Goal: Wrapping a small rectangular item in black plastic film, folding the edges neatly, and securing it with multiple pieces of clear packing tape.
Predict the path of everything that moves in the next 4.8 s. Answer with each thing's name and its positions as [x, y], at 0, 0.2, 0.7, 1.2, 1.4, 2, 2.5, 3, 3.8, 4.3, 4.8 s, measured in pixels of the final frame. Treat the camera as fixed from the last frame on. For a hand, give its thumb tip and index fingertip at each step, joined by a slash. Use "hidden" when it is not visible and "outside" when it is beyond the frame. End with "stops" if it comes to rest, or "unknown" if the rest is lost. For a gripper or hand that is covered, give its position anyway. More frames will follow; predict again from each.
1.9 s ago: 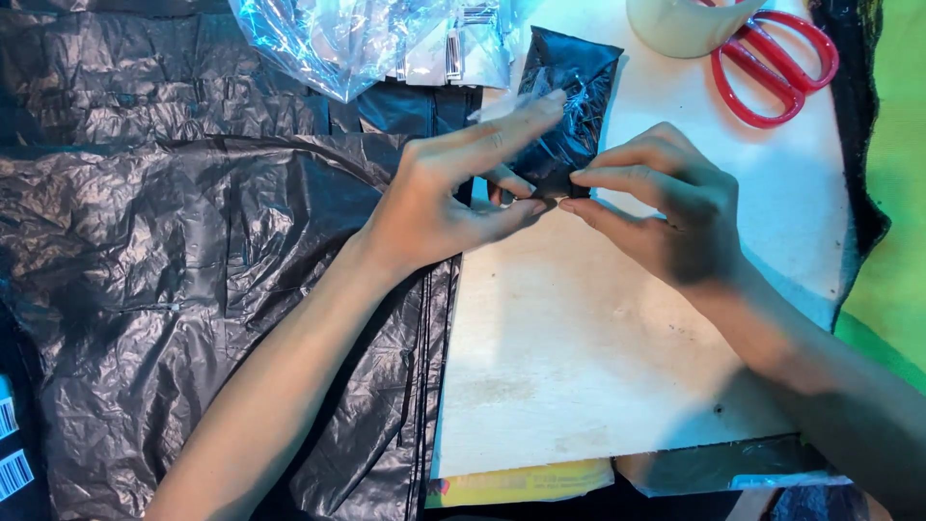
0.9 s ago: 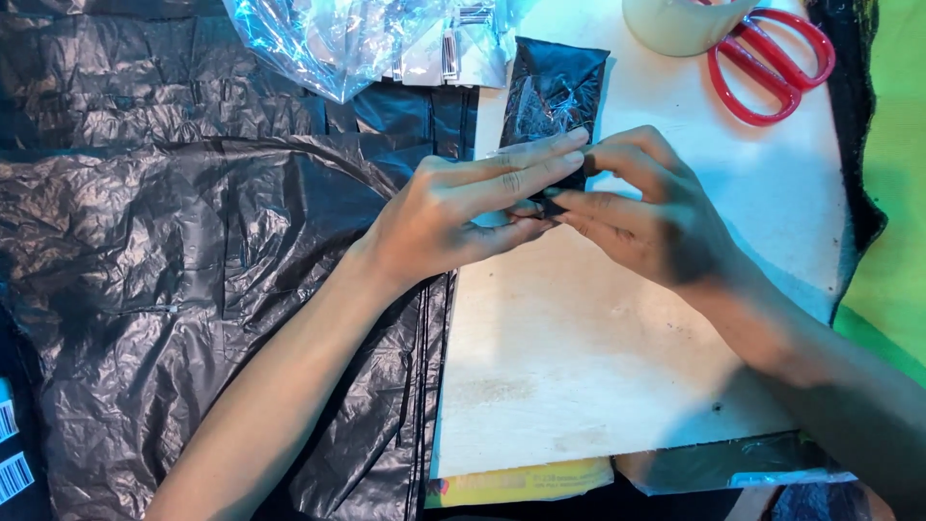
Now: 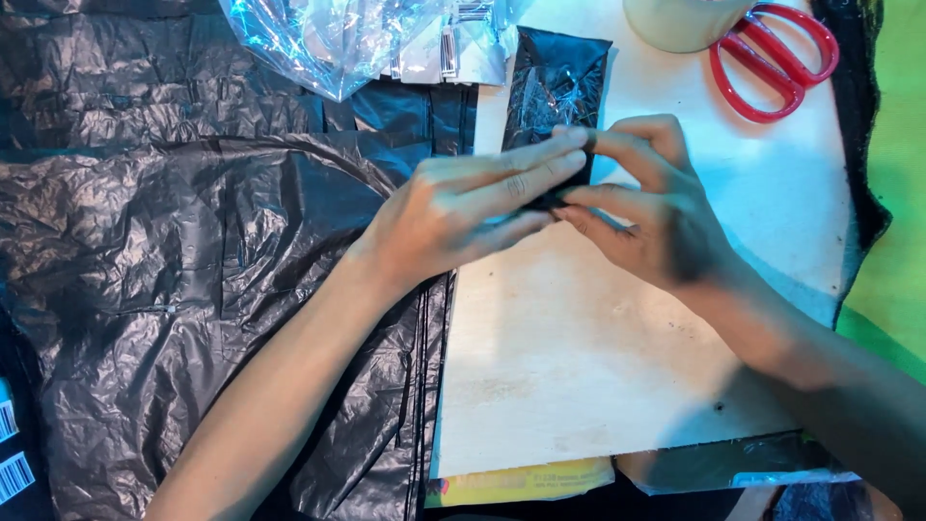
left hand: [556, 221]/[570, 160] [552, 213]/[566, 155] [554, 210]/[578, 152] [571, 227]/[585, 149] [561, 221]/[586, 158] [552, 210]/[586, 178] [552, 222]/[588, 187] [563, 215]/[587, 155] [568, 218]/[586, 150] [558, 211]/[588, 162] [558, 208]/[587, 139]
right hand: [557, 212]/[570, 188] [557, 210]/[565, 186] [558, 208]/[570, 188] [559, 211]/[577, 189] [564, 212]/[579, 192] [558, 220]/[580, 202] [557, 220]/[565, 202] [562, 213]/[573, 198] [564, 214]/[584, 192] [574, 208]/[590, 193] [564, 200]/[593, 176]

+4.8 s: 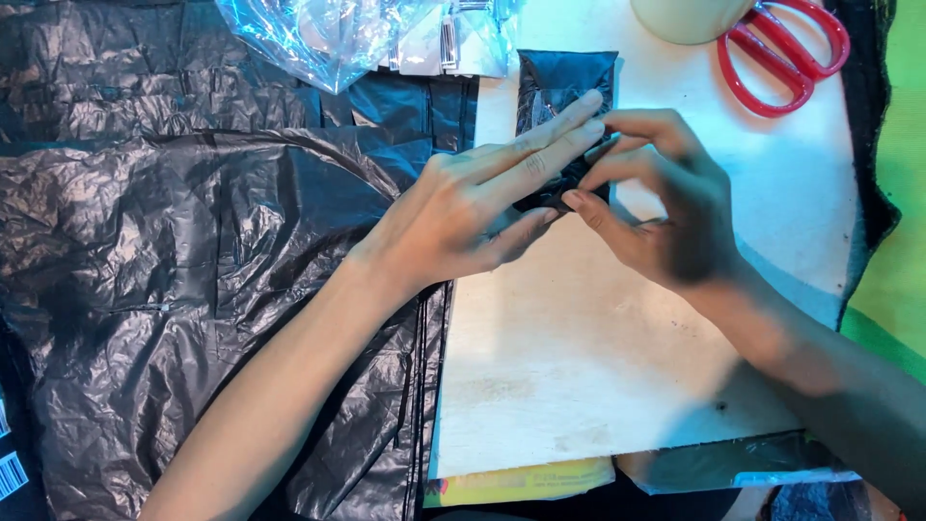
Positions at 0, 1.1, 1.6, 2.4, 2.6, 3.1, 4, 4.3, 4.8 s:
small package wrapped in black plastic: [564, 127] [559, 114] [569, 207] [556, 204] [555, 205] [558, 321] [552, 326] [553, 314] [601, 193]
piece of clear tape: hidden hidden hidden hidden hidden [582, 176] hidden hidden [683, 52]
left hand: [560, 205]/[591, 133] [568, 214]/[572, 127] [570, 180]/[523, 38] [555, 173]/[517, 47] [553, 177]/[516, 50] [589, 298]/[578, 81] [587, 303]/[626, 154] [584, 288]/[614, 150] [584, 231]/[532, 93]
right hand: [566, 197]/[596, 172] [592, 186]/[581, 165] [597, 214]/[590, 160] [574, 190]/[613, 109] [578, 194]/[609, 106] [656, 155]/[579, 158] [612, 174]/[614, 166] [671, 144]/[669, 120] [678, 134]/[669, 113]

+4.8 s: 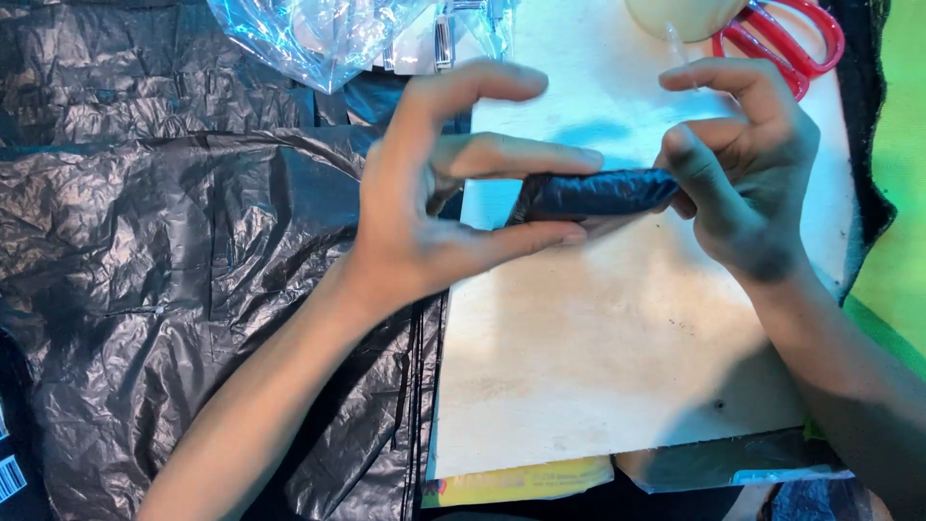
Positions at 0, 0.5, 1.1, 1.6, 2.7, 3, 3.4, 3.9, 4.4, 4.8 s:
small package wrapped in black plastic: [596, 197] [556, 161] [556, 164] [560, 169] [553, 171] [562, 181] [565, 185] [566, 194] [562, 187] [577, 194]
piece of clear tape: [677, 55] [641, 152] [607, 183] [584, 190] [572, 197] [566, 192] [574, 199] [569, 204] [572, 203] hidden
left hand: [579, 234]/[525, 98] [559, 216]/[581, 233] [564, 232]/[542, 220] [558, 231]/[545, 228] [551, 246]/[551, 231] [555, 256]/[556, 249] [556, 273]/[565, 255] [562, 276]/[564, 266] [569, 259]/[549, 259] [551, 245]/[542, 242]
right hand: [673, 137]/[665, 115] [645, 170]/[653, 158] [630, 188]/[627, 182] [599, 206]/[600, 192] [577, 220]/[604, 148] [590, 178]/[605, 111] [569, 212]/[606, 99] [572, 182]/[612, 91] [604, 164]/[594, 97] [594, 181]/[609, 82]

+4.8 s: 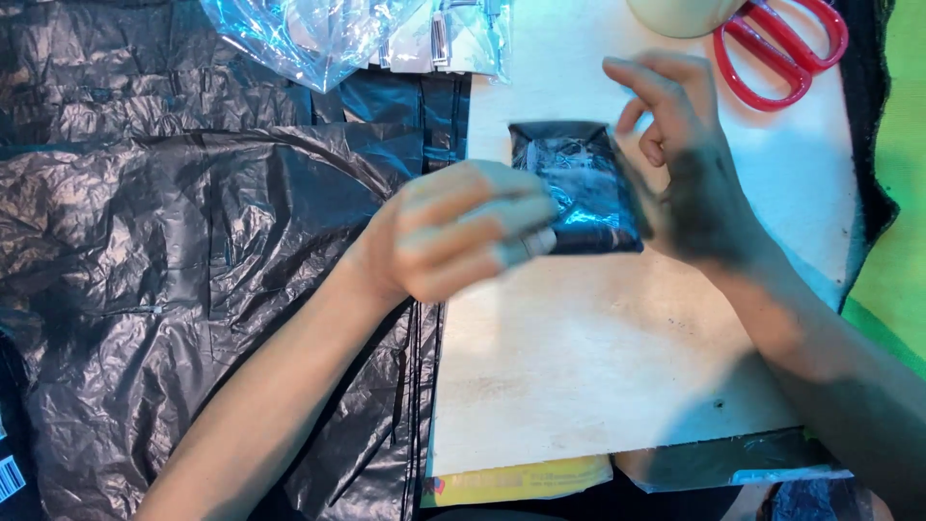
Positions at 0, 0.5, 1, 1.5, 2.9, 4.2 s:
small package wrapped in black plastic: [574, 188] [585, 124] [555, 140] [549, 140] [547, 154] [546, 174]
left hand: [549, 240]/[539, 237] [509, 149]/[493, 71] [491, 143]/[496, 70] [500, 161]/[494, 84] [552, 199]/[528, 103] [533, 215]/[525, 138]
right hand: [592, 176]/[607, 75] [653, 142]/[640, 98] [555, 203]/[653, 60] [557, 206]/[619, 81] [602, 230]/[642, 58] [561, 205]/[615, 116]

